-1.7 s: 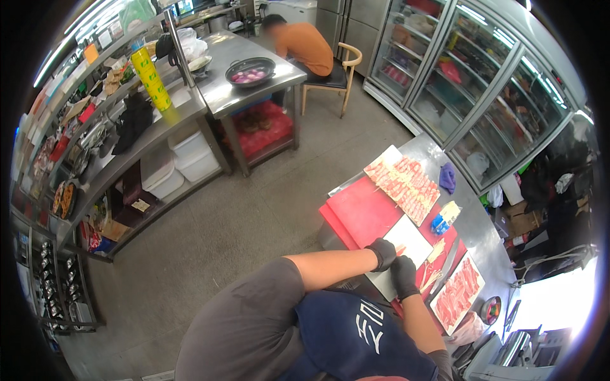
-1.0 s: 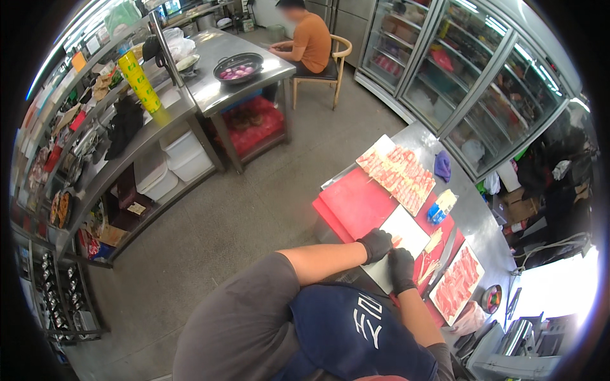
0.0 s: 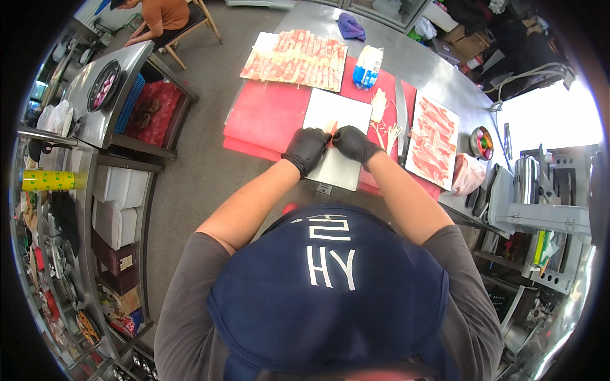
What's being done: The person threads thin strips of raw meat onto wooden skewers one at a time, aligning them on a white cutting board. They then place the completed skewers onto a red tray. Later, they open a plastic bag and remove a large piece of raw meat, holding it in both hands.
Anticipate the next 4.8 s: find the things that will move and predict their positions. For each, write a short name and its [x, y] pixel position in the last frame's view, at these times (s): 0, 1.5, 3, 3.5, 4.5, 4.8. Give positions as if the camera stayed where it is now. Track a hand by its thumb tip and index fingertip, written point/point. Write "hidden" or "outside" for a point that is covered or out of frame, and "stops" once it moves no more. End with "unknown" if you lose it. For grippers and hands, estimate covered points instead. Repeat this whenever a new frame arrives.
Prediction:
meat-wrapped enoki mushroom roll: [331, 131] [316, 137] [285, 149] [298, 152] stops
left hand: [324, 146]/[325, 140] [308, 147]/[309, 139] [273, 148]/[282, 156] [281, 149]/[288, 158] [294, 166]/[292, 151] [290, 165]/[294, 163]
right hand: [334, 144]/[335, 144] [344, 113]/[337, 108] [305, 153]/[303, 143] [311, 154]/[303, 151] [307, 155]/[301, 152] [306, 154]/[297, 149]

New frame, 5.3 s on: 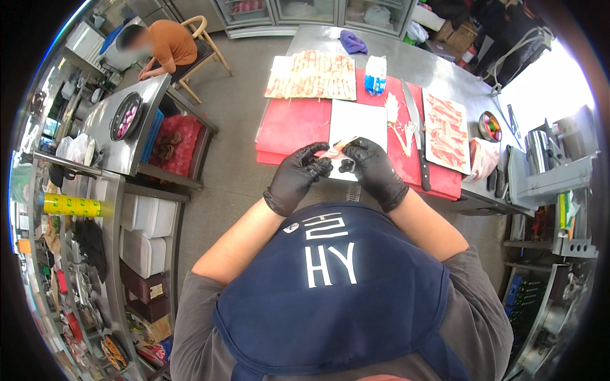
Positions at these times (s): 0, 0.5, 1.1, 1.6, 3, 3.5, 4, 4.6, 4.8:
meat-wrapped enoki mushroom roll: [333, 152] [331, 149] [332, 167] [329, 147] [315, 158] [326, 160] [327, 169] [334, 158] [345, 160]
left hand: [328, 160]/[330, 153] [325, 157]/[326, 142] [324, 165]/[337, 168] [325, 161]/[325, 142] [312, 158]/[325, 166] [326, 169]/[321, 147] [320, 169]/[332, 174] [331, 168]/[331, 157] [343, 167]/[346, 167]
right hand: [342, 158]/[336, 151] [339, 149]/[335, 153] [342, 160]/[335, 157] [334, 145]/[330, 147] [324, 148]/[317, 147] [331, 146]/[331, 152] [333, 161]/[329, 159] [340, 147]/[340, 153] [350, 150]/[347, 154]

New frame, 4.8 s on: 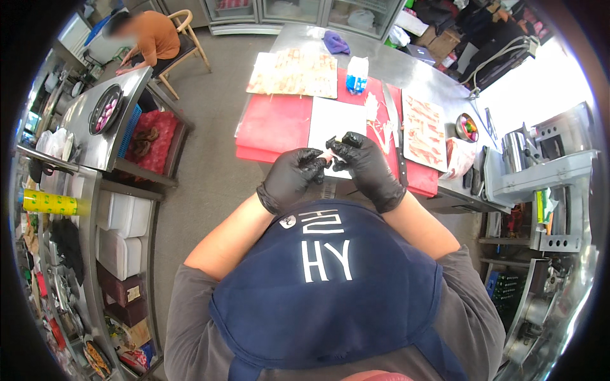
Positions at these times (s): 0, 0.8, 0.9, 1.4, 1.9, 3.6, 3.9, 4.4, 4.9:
meat-wrapped enoki mushroom roll: [327, 154] [406, 159] [414, 165] [425, 170] [399, 142] [262, 62] [272, 60] stops
left hand: [325, 161]/[327, 161] [385, 166]/[380, 161] [387, 166]/[385, 174] [402, 163]/[402, 170] [388, 148]/[388, 156] [259, 61]/[265, 59] [257, 60]/[259, 56] [202, 134]/[199, 134] [229, 254]/[225, 253]
right hand: [333, 144]/[329, 148] [388, 143]/[384, 148] [393, 145]/[388, 149] [406, 149]/[403, 153] [391, 143]/[386, 143] [387, 182]/[385, 178] [386, 178]/[384, 174] [422, 167]/[423, 165] [412, 140]/[412, 140]

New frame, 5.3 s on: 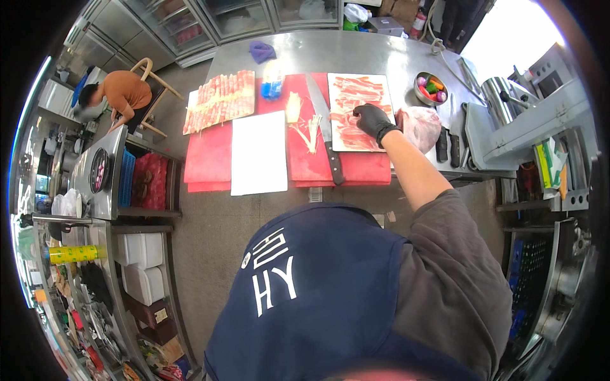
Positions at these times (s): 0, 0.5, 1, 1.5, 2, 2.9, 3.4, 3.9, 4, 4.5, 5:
thin slice of raw meat: [356, 116] [357, 116] [358, 114] [367, 115] [368, 113] [354, 110] [268, 113] [260, 155] [260, 158] [259, 153] [259, 153]
left hand: [231, 285]/[231, 286] [229, 278]/[230, 278] [229, 287]/[230, 289] [233, 277]/[232, 279] [237, 287]/[236, 288] [231, 280]/[232, 283] [229, 277]/[230, 280] [227, 290]/[229, 293] [226, 287]/[229, 290] [224, 278]/[227, 281] [223, 237]/[227, 239]
right hand: [358, 120]/[354, 114] [355, 118]/[355, 115] [357, 117]/[356, 115] [368, 116]/[368, 113] [365, 112]/[367, 110] [372, 94]/[372, 88] [274, 99]/[276, 93] [275, 180]/[280, 177] [276, 184]/[281, 181] [323, 143]/[335, 141] [325, 134]/[325, 138]

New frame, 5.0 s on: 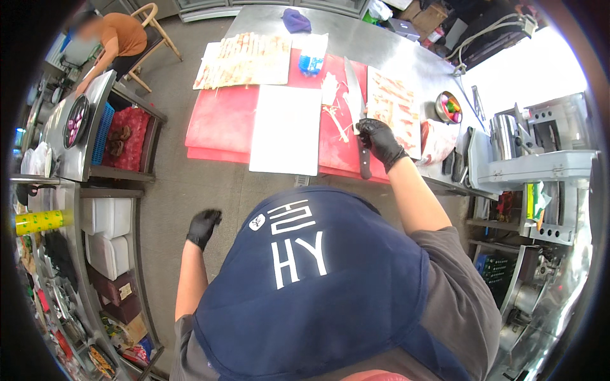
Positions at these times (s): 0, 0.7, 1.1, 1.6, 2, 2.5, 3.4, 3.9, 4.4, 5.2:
small bunch of enoki mushrooms: [354, 110] [345, 122] [333, 117] [315, 113] [245, 127] [274, 136] [283, 138] [278, 143] [276, 142] [283, 132]
left hand: [218, 214]/[221, 216] [344, 141]/[339, 146] [337, 135]/[333, 141] [318, 130]/[315, 130] [229, 141]/[228, 136] [275, 145]/[277, 139] [280, 149]/[282, 141] [263, 142]/[264, 132] [261, 154]/[264, 140] [278, 138]/[283, 134]
right hand: [358, 125]/[357, 129] [348, 143]/[347, 147] [381, 133]/[380, 134] [373, 133]/[374, 135] [291, 140]/[294, 138] [291, 154]/[294, 151] [343, 134]/[346, 132] [331, 122]/[331, 122] [295, 145]/[296, 142] [291, 134]/[294, 133]

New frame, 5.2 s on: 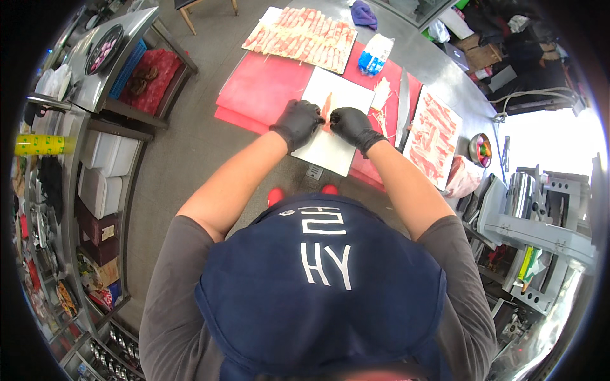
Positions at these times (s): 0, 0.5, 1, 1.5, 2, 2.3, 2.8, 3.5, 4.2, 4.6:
thin slice of raw meat: [326, 111] [328, 110] [332, 108] [334, 108] [333, 107] [332, 111] [338, 117] [320, 118] [291, 94] [295, 101]
small bunch of enoki mushrooms: [324, 121] [329, 127] [332, 123] [334, 123] [336, 122] [330, 118] [318, 109] [292, 119] [263, 95] [261, 103]
left hand: [317, 126]/[322, 123] [325, 130]/[320, 126] [328, 126]/[324, 125] [327, 127]/[327, 124] [329, 127]/[328, 125] [338, 128]/[333, 128] [296, 131]/[293, 109] [319, 128]/[328, 118] [292, 126]/[285, 81] [296, 114]/[304, 97]
right hand: [330, 126]/[333, 125] [332, 136]/[332, 131] [331, 128]/[336, 130] [333, 131]/[338, 128] [335, 128]/[341, 131] [337, 128]/[336, 123] [356, 114]/[353, 105] [336, 116]/[333, 105] [308, 87]/[304, 73] [313, 100]/[310, 90]

